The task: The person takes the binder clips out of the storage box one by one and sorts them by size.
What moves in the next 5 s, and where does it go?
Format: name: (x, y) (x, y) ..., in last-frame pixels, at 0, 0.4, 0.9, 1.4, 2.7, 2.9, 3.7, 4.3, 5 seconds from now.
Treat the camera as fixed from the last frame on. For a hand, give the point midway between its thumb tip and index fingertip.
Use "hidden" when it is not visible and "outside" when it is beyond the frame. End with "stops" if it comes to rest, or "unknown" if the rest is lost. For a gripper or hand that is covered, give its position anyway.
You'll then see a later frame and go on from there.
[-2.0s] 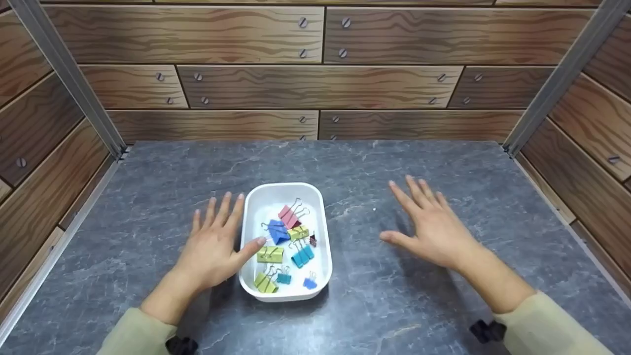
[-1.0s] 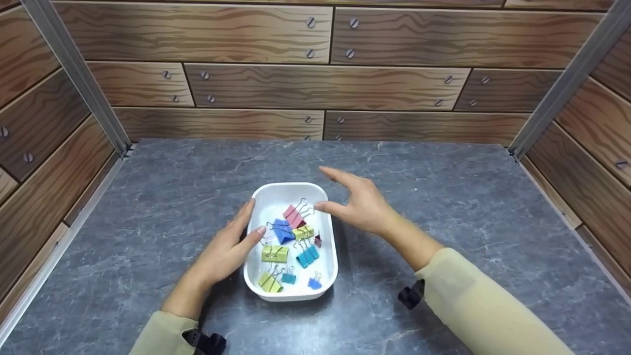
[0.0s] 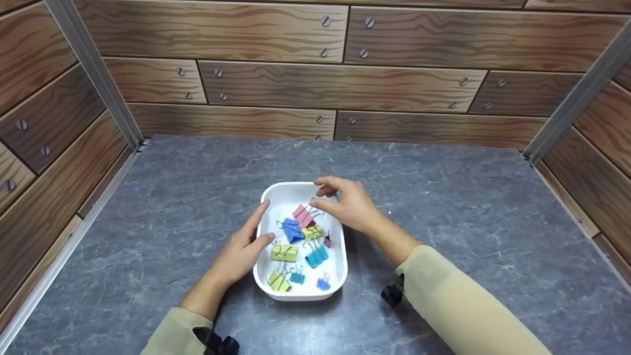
large pink binder clip: (304, 215) (304, 215) (304, 216) (304, 216) (310, 202) (323, 191) (367, 188) (363, 196) (361, 199)
right hand: (322, 198) (320, 203) (318, 206) (319, 206) (325, 187) (340, 176) (379, 172) (374, 179) (370, 184)

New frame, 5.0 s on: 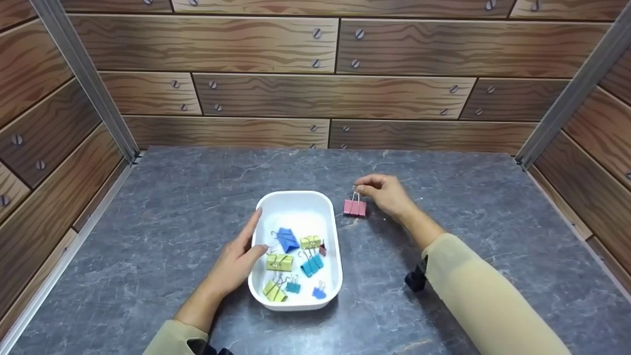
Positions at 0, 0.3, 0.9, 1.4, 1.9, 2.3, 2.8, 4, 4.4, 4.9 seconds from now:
right hand: (364, 192) (362, 190) (362, 192) (368, 179) (332, 182) (299, 208) (285, 223) (285, 239) stops

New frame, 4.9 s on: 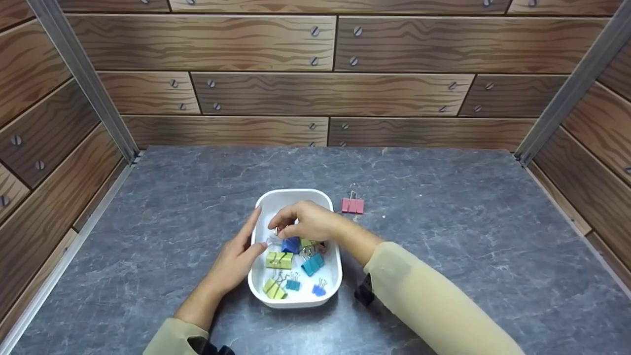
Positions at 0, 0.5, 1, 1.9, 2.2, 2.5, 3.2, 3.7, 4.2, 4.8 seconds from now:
large blue binder clip: (291, 244) (287, 241) (287, 236) (333, 185) (364, 180) (381, 186) (386, 206) stops
right hand: (285, 236) (285, 232) (286, 226) (341, 175) (372, 168) (389, 173) (392, 191) stops

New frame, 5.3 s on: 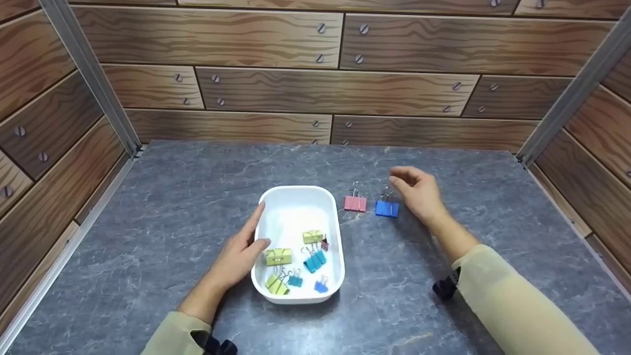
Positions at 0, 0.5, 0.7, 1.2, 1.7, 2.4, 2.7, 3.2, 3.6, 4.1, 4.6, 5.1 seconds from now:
large yellow binder clip: (279, 256) (279, 256) (279, 256) (279, 256) (279, 256) (279, 256) (279, 256) (277, 258) (279, 259) (279, 261) (283, 255) (289, 247)
right hand: (397, 180) (358, 185) (338, 195) (301, 228) (291, 251) (291, 260) (291, 262) (291, 265) (291, 268) (291, 269) (293, 250) (298, 232)

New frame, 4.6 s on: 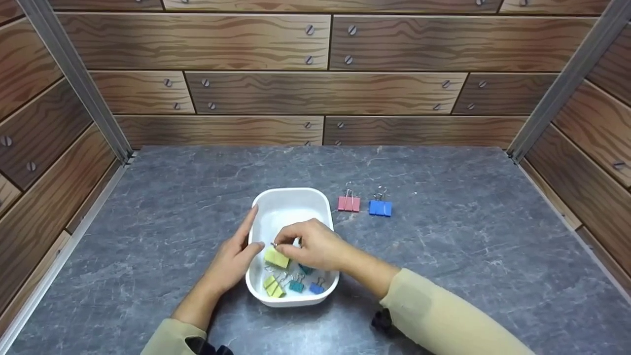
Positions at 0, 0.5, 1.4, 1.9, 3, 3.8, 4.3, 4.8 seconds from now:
large yellow binder clip: (277, 257) (283, 250) (348, 188) (398, 185) (412, 206) (410, 209) stops
right hand: (287, 252) (291, 234) (358, 172) (406, 169) (417, 190) (415, 194) (415, 194) (420, 191)

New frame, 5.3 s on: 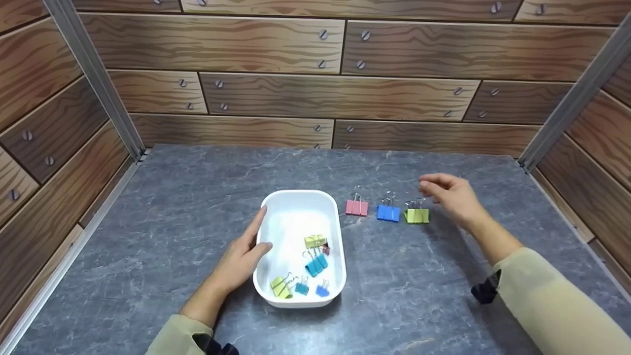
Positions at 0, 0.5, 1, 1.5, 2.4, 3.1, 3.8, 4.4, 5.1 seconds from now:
large yellow binder clip: (281, 288) (281, 288) (281, 288) (281, 288) (281, 288) (280, 288) (286, 283) (305, 251) (365, 214)
right hand: (426, 186) (381, 194) (337, 220) (305, 255) (299, 276) (299, 283) (300, 278) (319, 238) (371, 201)

